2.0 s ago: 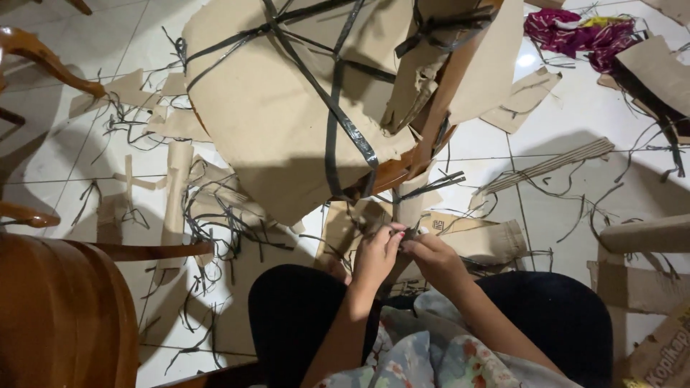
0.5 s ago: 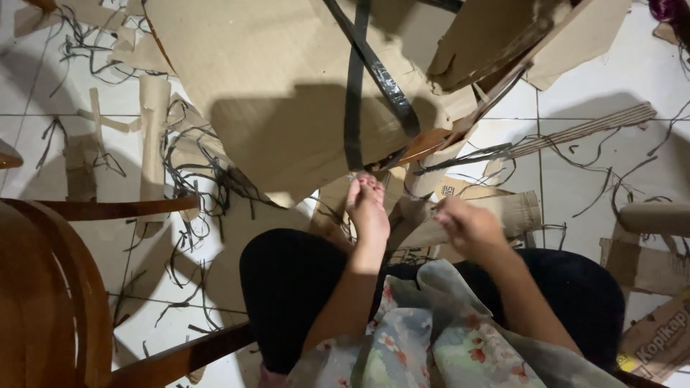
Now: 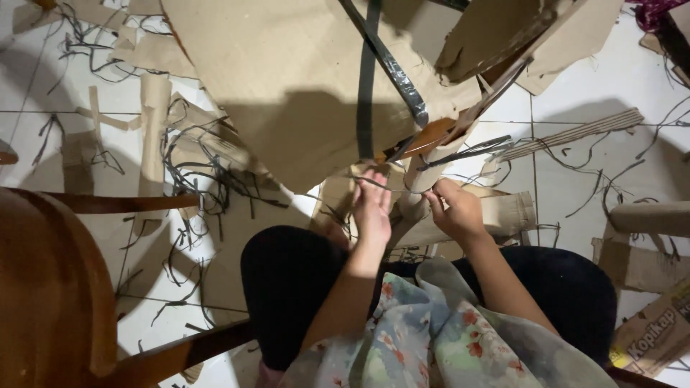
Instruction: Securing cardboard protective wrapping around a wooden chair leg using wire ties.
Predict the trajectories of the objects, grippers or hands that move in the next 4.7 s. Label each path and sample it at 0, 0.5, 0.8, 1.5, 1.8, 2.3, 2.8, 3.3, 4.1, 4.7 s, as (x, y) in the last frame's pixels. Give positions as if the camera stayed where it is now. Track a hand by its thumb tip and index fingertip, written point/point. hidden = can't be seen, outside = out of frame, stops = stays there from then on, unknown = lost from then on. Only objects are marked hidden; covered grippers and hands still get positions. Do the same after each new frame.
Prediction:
thin black plastic tie: (401, 191) (415, 194) (423, 194) (415, 195) stops
left hand: (360, 178)/(369, 169) (408, 190)/(410, 198) (418, 199)/(415, 193) (409, 191)/(407, 195) (402, 191)/(404, 192) (415, 219)/(415, 196) (417, 204)/(397, 180) (413, 203)/(395, 189) (412, 201)/(396, 180) (410, 198)/(398, 189)
right hand: (425, 192)/(435, 197) (426, 197)/(436, 203) (424, 230)/(434, 230) (419, 200)/(422, 196) stops

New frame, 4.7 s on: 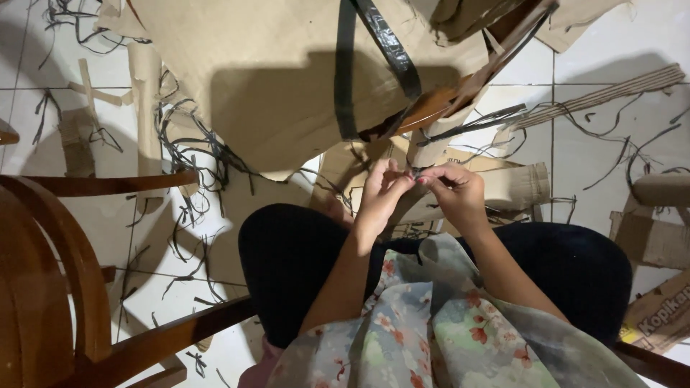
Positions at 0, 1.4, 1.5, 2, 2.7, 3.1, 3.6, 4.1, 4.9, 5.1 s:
cardboard-wrapped wooden chair: (340, 43) (346, 60) (347, 57) (349, 48) (310, 28) stops
thin black plastic tie: (415, 174) (399, 195) (394, 198) (379, 188) (427, 209) (431, 214) (457, 185) (457, 162) (417, 174) (415, 171)
left hand: (413, 177)/(400, 168) (360, 181)/(361, 167) (362, 195)/(360, 186) (380, 207)/(383, 199) (421, 195)/(424, 192) (427, 214)/(432, 196) (413, 206)/(409, 191) (404, 202)/(396, 189) (378, 155)/(372, 146) (369, 161)/(363, 158)
right hand: (419, 180)/(421, 176) (424, 197)/(424, 218) (413, 205)/(412, 221) (373, 220)/(387, 209) (459, 236)/(447, 231) (432, 214)/(436, 206) (498, 186)/(500, 186) (517, 155)/(519, 153) (445, 161)/(444, 159) (437, 163)/(440, 162)

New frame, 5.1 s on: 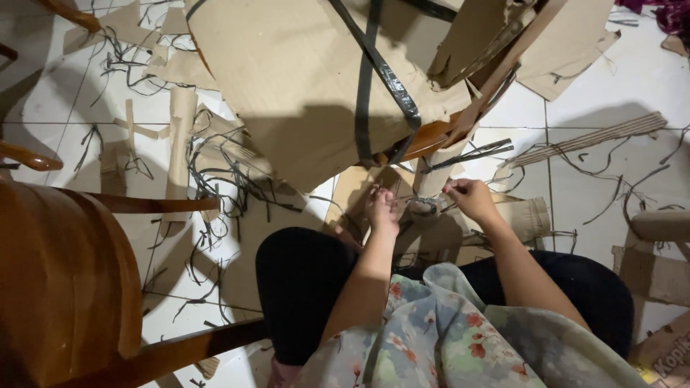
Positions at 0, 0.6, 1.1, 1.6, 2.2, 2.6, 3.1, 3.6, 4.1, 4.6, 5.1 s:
thin black plastic tie: (423, 198) (428, 198) (427, 201) (428, 208) (431, 211) (431, 213) (430, 216) (426, 212) (425, 216) (418, 214) (422, 210)
left hand: (380, 188)/(374, 186) (420, 222)/(419, 227) (415, 227)/(417, 227) (425, 224)/(419, 223) (430, 220)/(430, 220) (428, 219)/(434, 218) (427, 224)/(437, 220) (418, 225)/(429, 210) (424, 225)/(428, 215) (415, 213)/(411, 211) (412, 212)/(408, 205)
right hand: (443, 190)/(446, 190) (440, 204)/(440, 205) (437, 210)/(439, 210) (436, 214)/(436, 214) (439, 223)/(438, 223) (438, 231)/(437, 232) (435, 231)/(432, 238) (434, 225)/(436, 215) (426, 226)/(430, 221) (423, 220)/(418, 222) (425, 223)/(422, 222)

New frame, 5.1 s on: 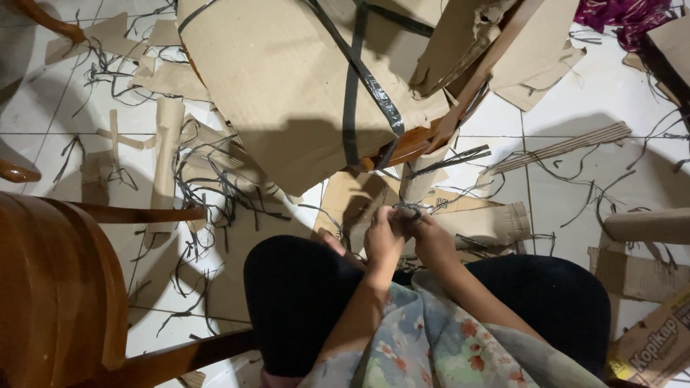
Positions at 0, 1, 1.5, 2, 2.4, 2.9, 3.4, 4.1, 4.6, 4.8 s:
left hand: (398, 220)/(394, 213) (378, 221)/(384, 220) (393, 217)/(398, 225) (411, 221)/(408, 224) (404, 220)/(403, 221) (409, 222)/(406, 224) (412, 223)/(406, 220) (412, 216)/(406, 219) (409, 219)/(409, 226) (408, 222)/(407, 228)
right hand: (410, 230)/(408, 230) (414, 231)/(416, 228) (426, 227)/(426, 224) (427, 230)/(427, 226) (425, 240)/(424, 233) (407, 240)/(416, 229) (413, 232)/(415, 228) (415, 224)/(418, 222) stops

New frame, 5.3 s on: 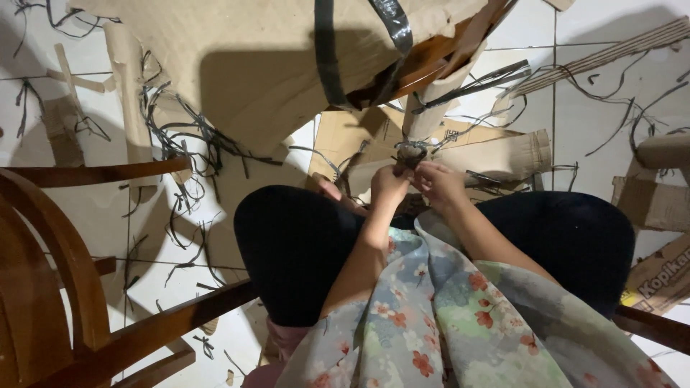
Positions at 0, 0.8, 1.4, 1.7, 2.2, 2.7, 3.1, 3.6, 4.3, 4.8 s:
thin black plastic tie: (412, 166) (411, 166) (410, 164) (411, 162) (416, 163) (411, 164) (411, 165) (414, 162) (419, 162) (437, 166)
left hand: (409, 174)/(404, 175) (402, 169)/(404, 174) (407, 168)/(403, 165) (406, 168)/(403, 164) (405, 164)/(410, 167) (403, 159)/(403, 164) (403, 163)/(406, 170) (406, 163)/(410, 166) (402, 158)/(403, 159) (418, 168)/(411, 167)
right hand: (414, 169)/(417, 164) (415, 170)/(418, 159) (415, 169)/(420, 160) (414, 169)/(420, 164) (422, 162)/(425, 162) (411, 174)/(414, 173) (415, 171)/(416, 168) (421, 168)/(421, 165) (427, 172)/(427, 170) (505, 172)/(507, 166)

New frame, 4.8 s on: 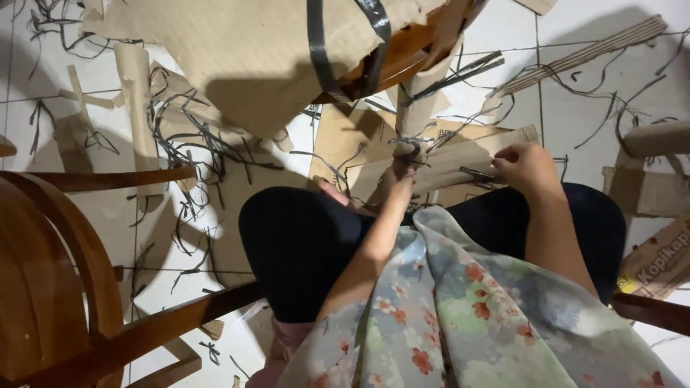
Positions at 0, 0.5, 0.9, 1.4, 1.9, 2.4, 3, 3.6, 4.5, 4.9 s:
cardboard-wrapped wooden chair: (313, 24) (312, 18) (311, 14) (285, 36) (265, 11) outside outside outside outside outside
thin black plastic tie: (431, 164) (423, 164) (420, 165) (413, 169) (406, 182) (396, 153) hidden hidden hidden hidden
left hand: (414, 167)/(407, 166) (417, 197)/(418, 189) (416, 197)/(414, 188) (409, 188)/(408, 189) (372, 183)/(368, 195) (395, 172)/(376, 149) (368, 144)/(343, 141) (334, 144)/(307, 139) (337, 168)/(310, 159) (324, 164)/(301, 158)
right hand: (497, 165)/(499, 160) (472, 167)/(477, 166) (441, 170)/(442, 167) (427, 164)/(426, 158) (444, 184)/(443, 183) (401, 157)/(408, 131) (360, 167)/(362, 155) (329, 175)/(333, 160) (408, 48)/(409, 14) (415, 58)/(423, 37)

